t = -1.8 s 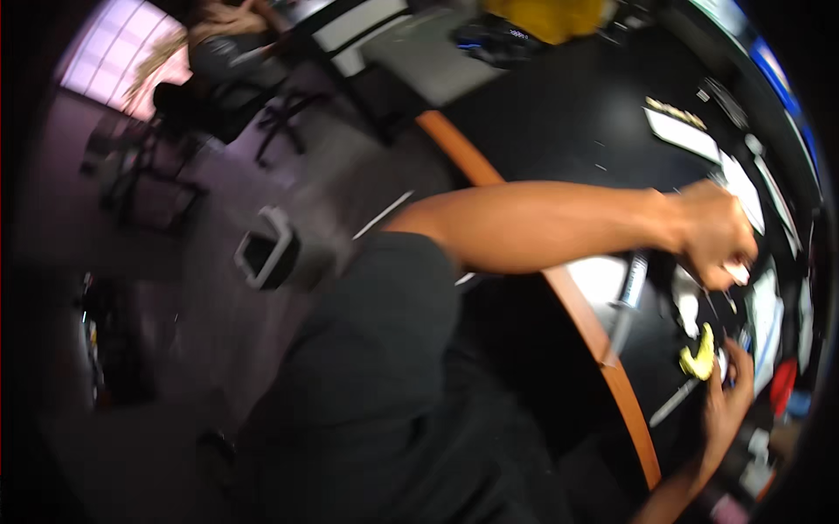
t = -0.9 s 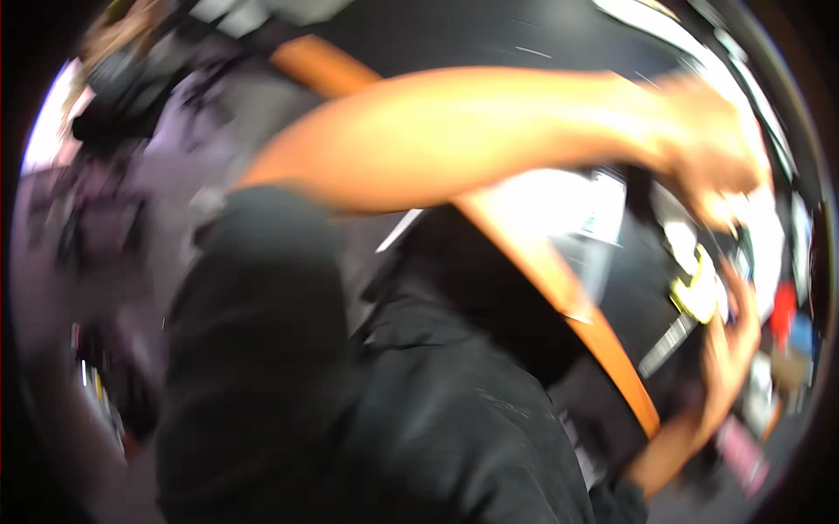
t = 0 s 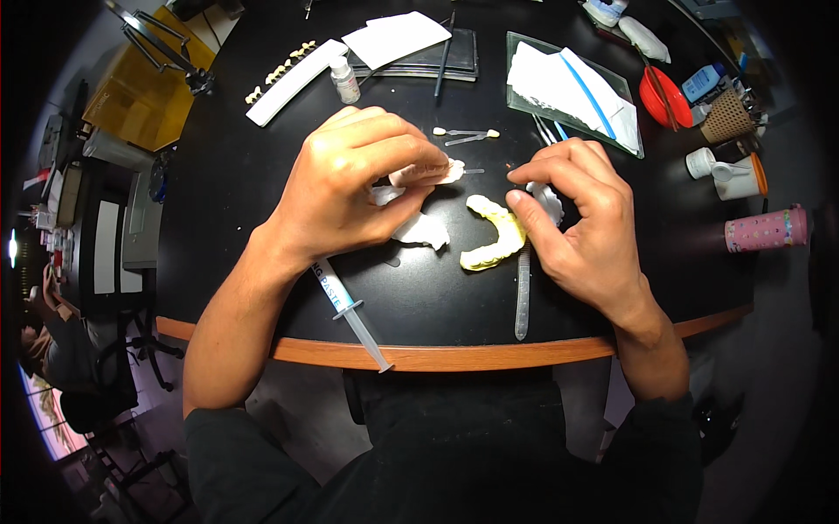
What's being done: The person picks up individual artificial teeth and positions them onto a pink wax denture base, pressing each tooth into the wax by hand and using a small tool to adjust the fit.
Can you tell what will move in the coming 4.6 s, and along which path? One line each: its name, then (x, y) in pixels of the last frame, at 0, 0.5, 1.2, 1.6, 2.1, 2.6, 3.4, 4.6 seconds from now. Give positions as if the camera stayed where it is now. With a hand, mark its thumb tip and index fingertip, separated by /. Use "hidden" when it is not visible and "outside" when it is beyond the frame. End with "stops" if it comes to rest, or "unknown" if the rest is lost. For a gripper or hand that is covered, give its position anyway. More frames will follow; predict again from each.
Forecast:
pink partial dental model with teeth: (430, 173) (424, 177) (422, 165) (426, 166) (418, 157) (436, 178) (460, 178) (469, 198)
yellow horseshoe-shaped dental cast: (501, 234) (501, 234) (501, 234) (499, 235) (506, 218) (525, 209) (512, 185) (500, 195)
left hand: (421, 180)/(437, 162) (420, 184)/(438, 157) (415, 173)/(433, 142) (427, 182)/(433, 125) (436, 186)/(439, 137) (456, 218)/(460, 166) (459, 207)/(471, 142) (484, 233)/(481, 162)
right hand: (521, 194)/(524, 177) (524, 202)/(510, 189) (535, 200)/(524, 187) (487, 276)/(491, 210) (493, 256)/(491, 189) (511, 255)/(498, 164) (500, 218)/(513, 141) (498, 234)/(501, 144)

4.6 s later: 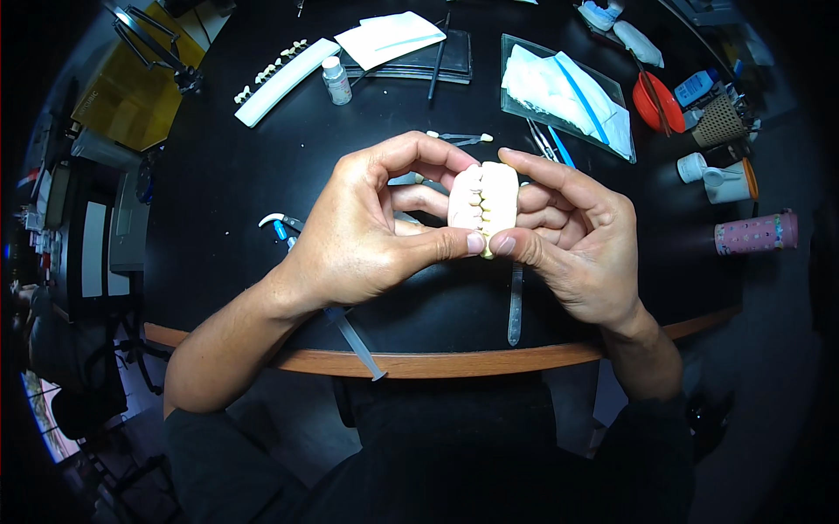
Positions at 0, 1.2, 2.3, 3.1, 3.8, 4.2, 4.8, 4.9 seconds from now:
left hand: (481, 242)/(478, 168) (473, 244)/(472, 161) (471, 254)/(471, 172) (471, 265)/(473, 176) (467, 261)/(478, 168) (463, 259)/(476, 169) (470, 235)/(479, 157) (467, 228)/(480, 160)

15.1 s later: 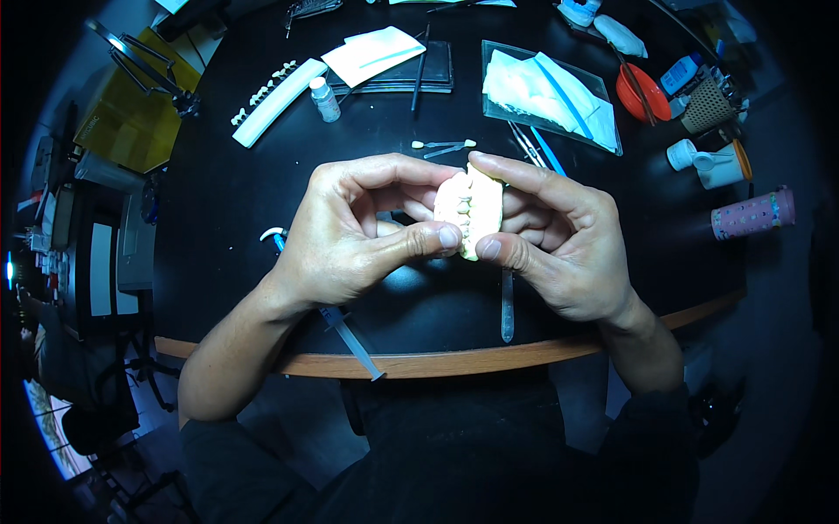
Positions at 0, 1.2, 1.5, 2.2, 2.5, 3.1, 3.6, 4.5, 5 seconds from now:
pink partial dental model with teeth: (452, 207) (451, 207) (450, 205) (447, 210) (436, 211) (433, 217) (431, 214) (427, 207) (425, 199)
yellow horseshoe-shaped dental cast: (485, 210) (485, 208) (485, 209) (504, 188) (501, 194) (494, 199) (496, 193) (477, 225) (459, 232)
left hand: (452, 240)/(459, 180) (455, 241)/(457, 181) (452, 236)/(458, 177) (429, 202)/(457, 165) (407, 180)/(453, 168) (405, 186)/(454, 172) (408, 188)/(458, 177) (402, 185)/(453, 168) (399, 176)/(442, 153)
right hand: (479, 248)/(471, 157) (479, 244)/(470, 161) (477, 245)/(470, 164) (491, 227)/(489, 143) (489, 233)/(489, 147) (484, 236)/(483, 157) (489, 232)/(485, 149) (472, 258)/(457, 212) (469, 257)/(454, 237)

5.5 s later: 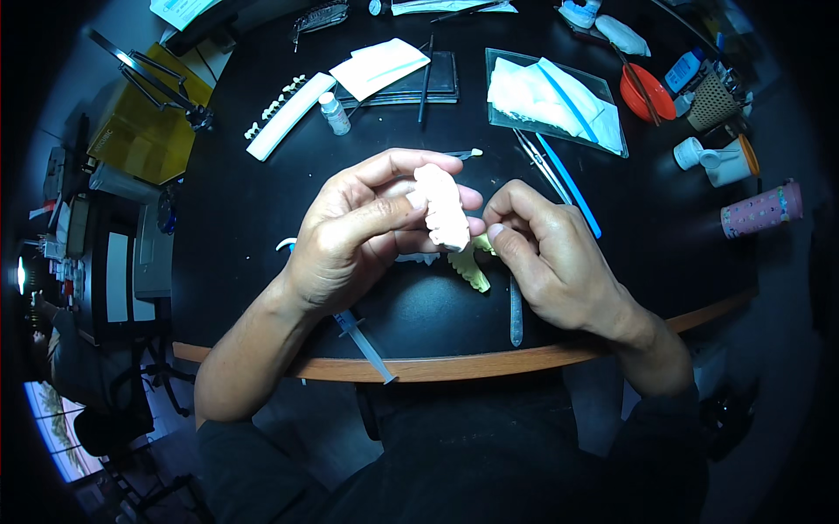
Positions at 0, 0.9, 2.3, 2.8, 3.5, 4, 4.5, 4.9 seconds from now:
pink partial dental model with teeth: (442, 208) (462, 215) (470, 225) (470, 226) (470, 227) (469, 226) (473, 219) (471, 217)
left hand: (413, 191)/(452, 156) (438, 218)/(454, 177) (464, 267)/(469, 170) (470, 268)/(470, 174) (470, 267)/(471, 174) (470, 268)/(469, 177) (465, 260)/(466, 166) (462, 256)/(466, 162)
right hand: (497, 231)/(494, 232) (489, 239)/(485, 204) (500, 229)/(486, 166) (490, 251)/(481, 171) (491, 249)/(481, 174) (488, 248)/(481, 173) (496, 238)/(487, 169) (501, 230)/(486, 169)

